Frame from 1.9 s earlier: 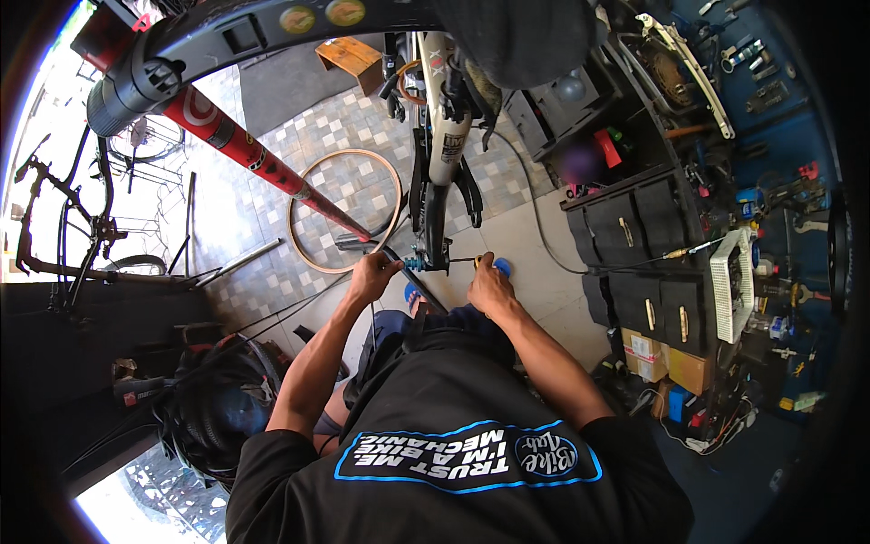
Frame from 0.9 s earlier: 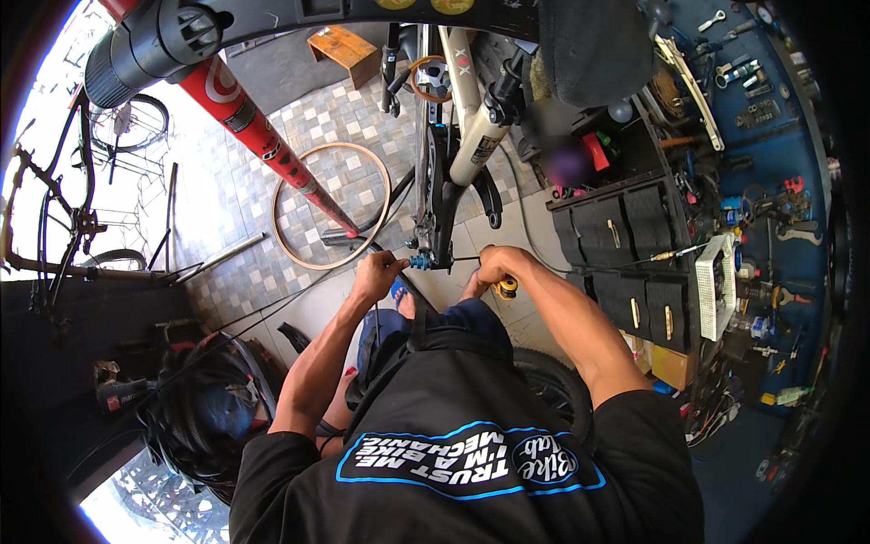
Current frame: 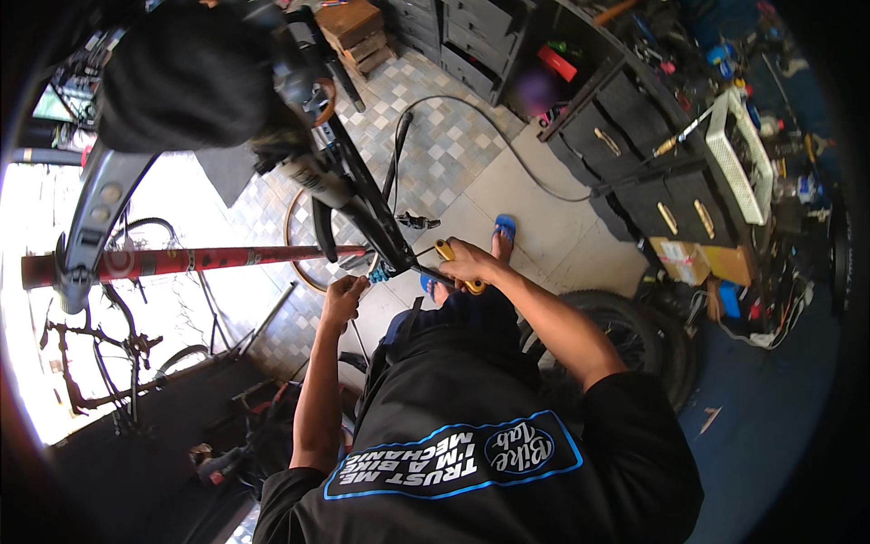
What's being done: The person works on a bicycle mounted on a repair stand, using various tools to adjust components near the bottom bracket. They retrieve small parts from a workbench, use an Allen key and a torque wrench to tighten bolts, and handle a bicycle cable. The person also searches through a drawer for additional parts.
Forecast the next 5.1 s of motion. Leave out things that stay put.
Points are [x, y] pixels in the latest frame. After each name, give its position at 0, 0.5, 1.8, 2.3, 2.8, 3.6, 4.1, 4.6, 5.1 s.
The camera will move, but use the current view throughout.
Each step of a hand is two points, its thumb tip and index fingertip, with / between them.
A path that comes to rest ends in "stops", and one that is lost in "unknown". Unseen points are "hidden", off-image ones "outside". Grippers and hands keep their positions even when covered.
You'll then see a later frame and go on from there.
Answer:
yellow-handled hex key: [458, 267] [443, 264] [513, 291] [645, 261] [754, 272] [751, 281] [761, 275] hidden hidden
left hand: [366, 276]/[366, 289] [347, 278]/[351, 285] [479, 251]/[485, 245] [613, 203]/[599, 192] [628, 217]/[619, 216] [612, 224]/[602, 219] [606, 226]/[590, 227] [587, 161]/[581, 149] [534, 118]/[518, 117]
right hand: [442, 267]/[448, 258] [441, 268]/[445, 258] [495, 297]/[499, 289] [646, 255]/[648, 251] [759, 267]/[764, 269] [751, 283]/[762, 276] [763, 274]/[771, 270] [748, 218]/[756, 214] [668, 133]/[671, 124]

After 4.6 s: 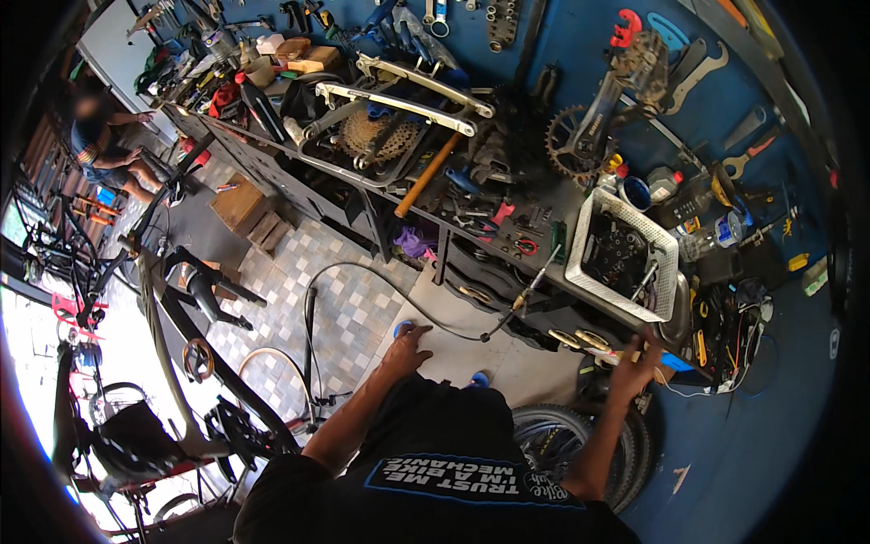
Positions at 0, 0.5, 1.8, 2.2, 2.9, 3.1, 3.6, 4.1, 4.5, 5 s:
left hand: [434, 349]/[429, 336] [382, 315]/[370, 316] [389, 316]/[391, 305] [384, 318]/[385, 310] [405, 318]/[393, 314] [420, 319]/[414, 313] [489, 397]/[484, 389] [499, 417]/[493, 408] [523, 414]/[518, 406] [509, 411]/[503, 407]
right hand: [635, 340]/[647, 330] [490, 322]/[494, 308] [449, 320]/[451, 313] [442, 314]/[442, 305] [464, 332]/[466, 324] [481, 344]/[484, 334] [576, 421]/[578, 414] [585, 445]/[590, 439] [591, 453]/[597, 446] [592, 441]/[597, 434]

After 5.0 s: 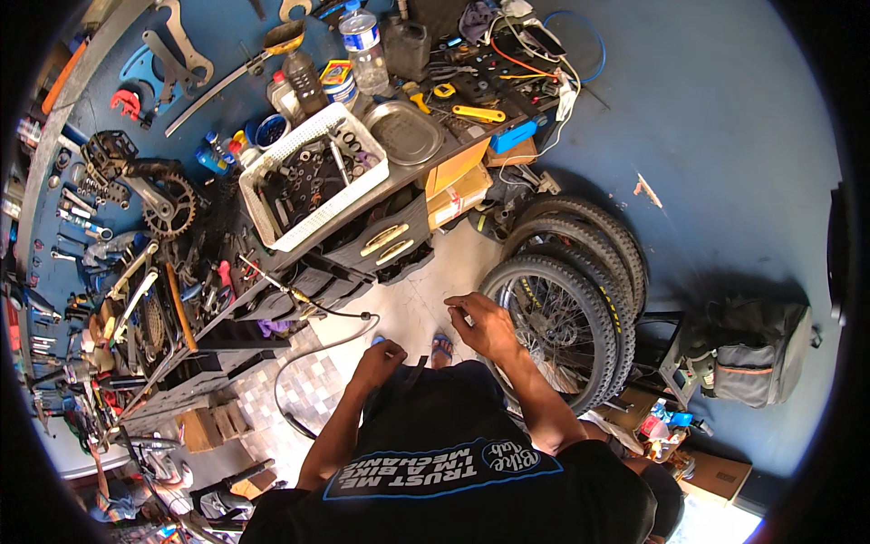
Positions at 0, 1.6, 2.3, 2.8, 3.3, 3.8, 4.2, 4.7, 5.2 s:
left hand: [403, 354]/[402, 354] [400, 367]/[391, 372] [401, 361]/[390, 363] [401, 359]/[391, 364] [404, 361]/[394, 367] [400, 364]/[391, 368] [394, 327]/[386, 333] [366, 308]/[362, 318] [411, 305]/[410, 310]
right hand: [455, 311]/[451, 302] [444, 327]/[441, 319] [444, 319]/[441, 310] [447, 315]/[444, 308] [450, 318]/[446, 312] [432, 317]/[428, 310] [409, 287]/[404, 281] [469, 144]/[470, 138] [466, 144]/[464, 130]

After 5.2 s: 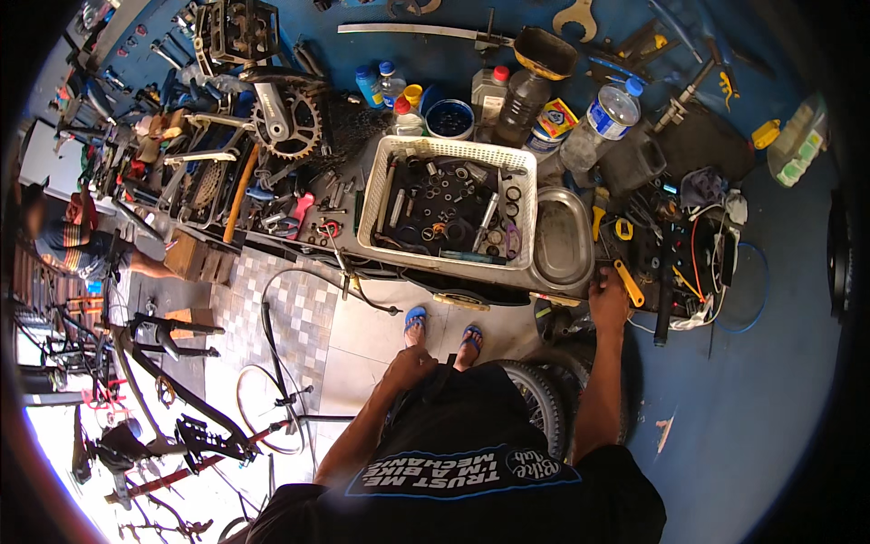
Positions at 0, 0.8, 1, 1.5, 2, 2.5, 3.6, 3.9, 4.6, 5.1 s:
left hand: [435, 363]/[430, 361] [449, 346]/[442, 346] [452, 349]/[446, 345] [440, 349]/[451, 332] [449, 352]/[454, 336] [448, 359]/[450, 344] [446, 355]/[448, 343] [447, 356]/[447, 345] [383, 405]/[378, 393] [323, 457]/[320, 450]
right hand: [596, 286]/[605, 272] [597, 282]/[605, 270] [620, 273]/[627, 263] [649, 267]/[665, 252] [659, 255]/[678, 240] [660, 259]/[677, 239] [679, 264]/[687, 251] [682, 241]/[687, 229] [403, 302]/[393, 284] [258, 439]/[249, 436]

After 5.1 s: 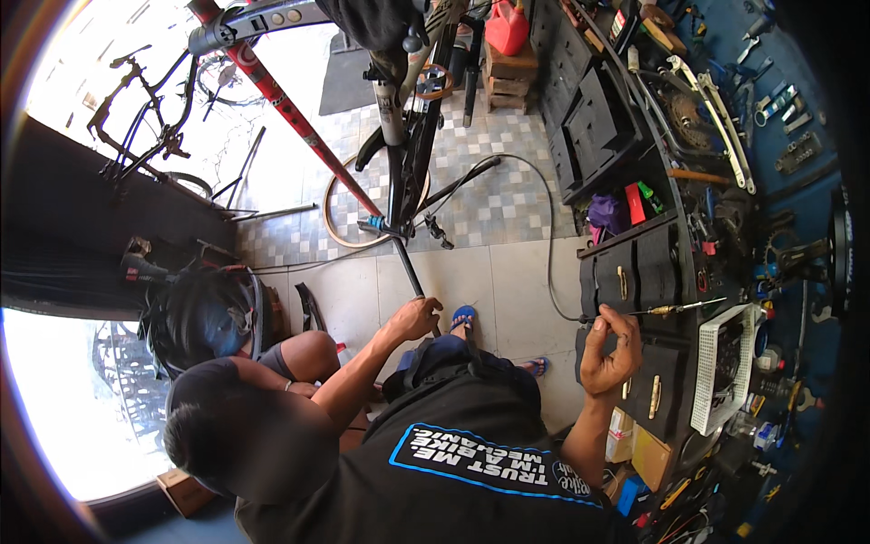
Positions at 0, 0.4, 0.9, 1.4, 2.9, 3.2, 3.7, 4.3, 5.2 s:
blue suspension link: [375, 223] [375, 223] [375, 223] [386, 229] [396, 234] [397, 232] [393, 231] stops
small metal bolt: [598, 314] [563, 301] [544, 281] [527, 199] [396, 259] [395, 260] [395, 264] [390, 261] [392, 285]
left hand: [436, 318]/[439, 309] [418, 283]/[420, 276] [374, 208]/[379, 222] [381, 212]/[382, 230] [394, 217]/[387, 245] [394, 217]/[388, 241] [389, 217]/[385, 239] [367, 230]/[367, 242] [384, 216]/[388, 210]
right hand: [603, 319]/[606, 308] [567, 308]/[567, 296] [549, 288]/[547, 276] [533, 202]/[527, 192] [395, 266]/[401, 265] [392, 264]/[399, 263] [391, 268]/[400, 268] [388, 264]/[396, 264] [386, 290]/[395, 287]

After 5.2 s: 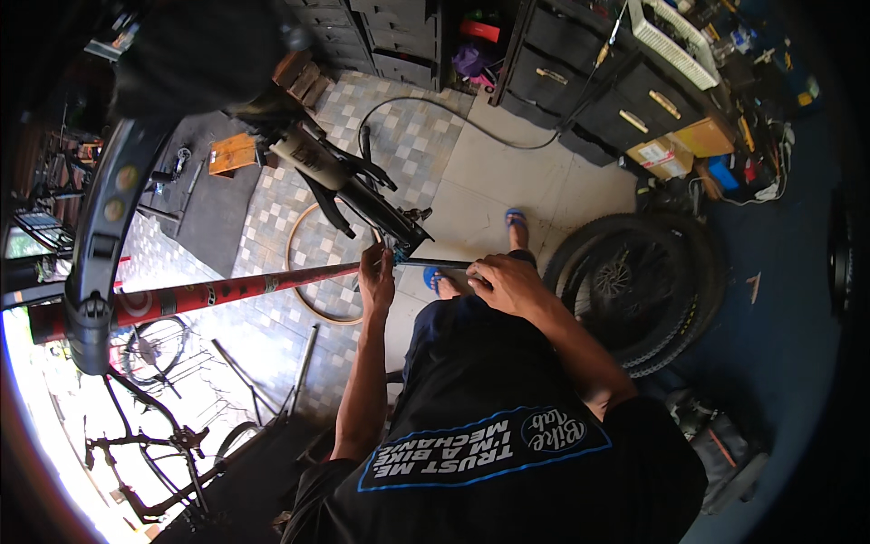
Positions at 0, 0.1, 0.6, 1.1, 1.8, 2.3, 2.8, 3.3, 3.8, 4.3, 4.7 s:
small metal bolt: [472, 273] [469, 276] [512, 270] [485, 299] [489, 292] [496, 291] [493, 291] [489, 289] [497, 276] hidden hidden
left hand: [387, 251]/[380, 245] [390, 247]/[379, 239] [369, 243]/[371, 247] [382, 270]/[365, 270] [416, 296]/[391, 305] [427, 302]/[400, 317] [425, 301]/[396, 317] [398, 298]/[370, 305] [387, 254]/[373, 255] [404, 268]/[388, 248] [405, 259]/[392, 245]
right hand: [475, 282]/[475, 272] [472, 281]/[474, 271] [514, 269]/[514, 263] [486, 301]/[487, 297] [489, 289]/[488, 292] [492, 290]/[492, 293] [490, 290]/[490, 292] [488, 289]/[487, 290] [495, 277]/[496, 271] [493, 274]/[496, 264] [496, 287]/[500, 276]

